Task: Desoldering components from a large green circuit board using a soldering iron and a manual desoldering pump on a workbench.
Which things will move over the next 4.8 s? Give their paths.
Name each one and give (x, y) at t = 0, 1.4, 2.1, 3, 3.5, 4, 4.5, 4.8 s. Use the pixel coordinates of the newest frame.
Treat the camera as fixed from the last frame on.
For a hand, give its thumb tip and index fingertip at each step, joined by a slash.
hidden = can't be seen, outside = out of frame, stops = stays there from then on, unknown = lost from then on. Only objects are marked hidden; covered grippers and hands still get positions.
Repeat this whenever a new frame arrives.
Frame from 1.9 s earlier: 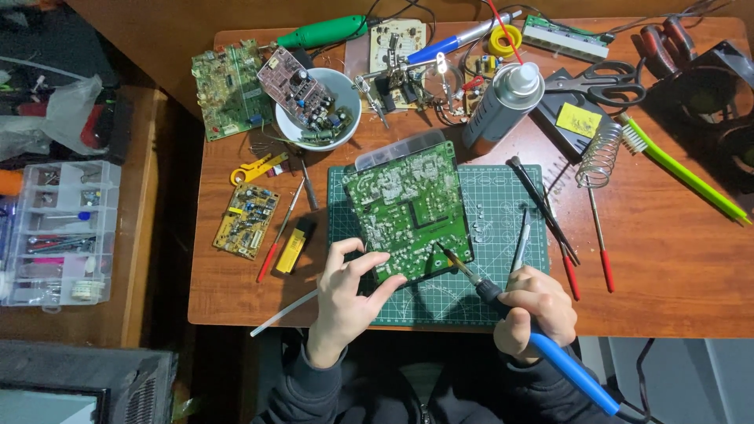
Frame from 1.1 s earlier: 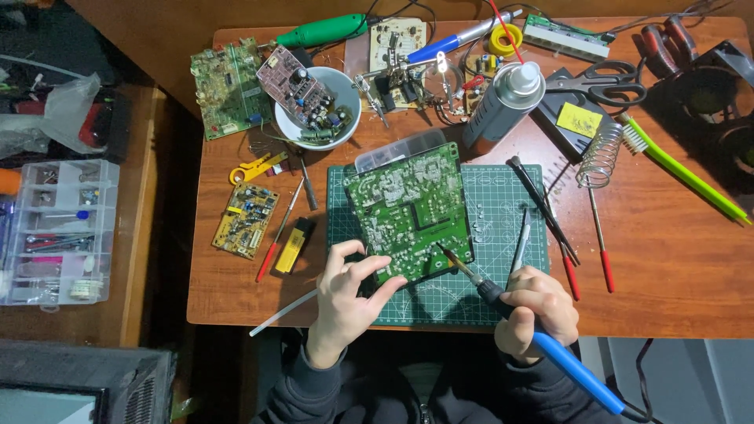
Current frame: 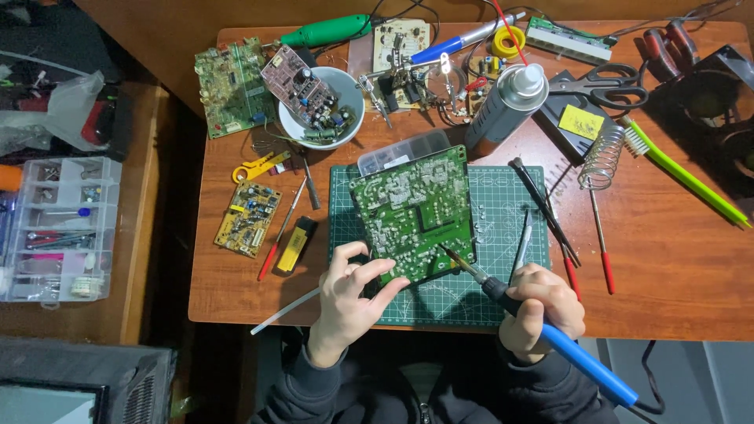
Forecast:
left hand: (403, 281)/(388, 264) (401, 277)/(383, 252) (399, 275)/(383, 246) stops

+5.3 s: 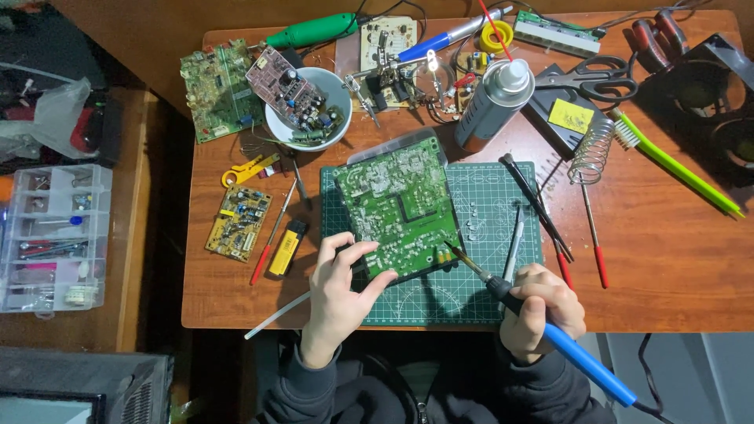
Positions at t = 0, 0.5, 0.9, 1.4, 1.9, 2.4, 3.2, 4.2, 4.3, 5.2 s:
blue-handled soldering iron: (549, 331) (549, 330) (541, 330) (542, 332) (547, 332) (550, 335) (543, 328) (542, 326) (542, 327) (533, 322)
left hand: (390, 273)/(374, 244) (391, 279)/(372, 255) stops
right hand: (533, 298)/(518, 297) (532, 298)/(519, 298) (522, 298)/(510, 294) (525, 300)/(511, 295) (530, 297)/(516, 297) (535, 307)/(518, 299) (529, 298)/(519, 290) (529, 302)/(514, 285) (529, 306)/(515, 289) (516, 296)/(506, 282)

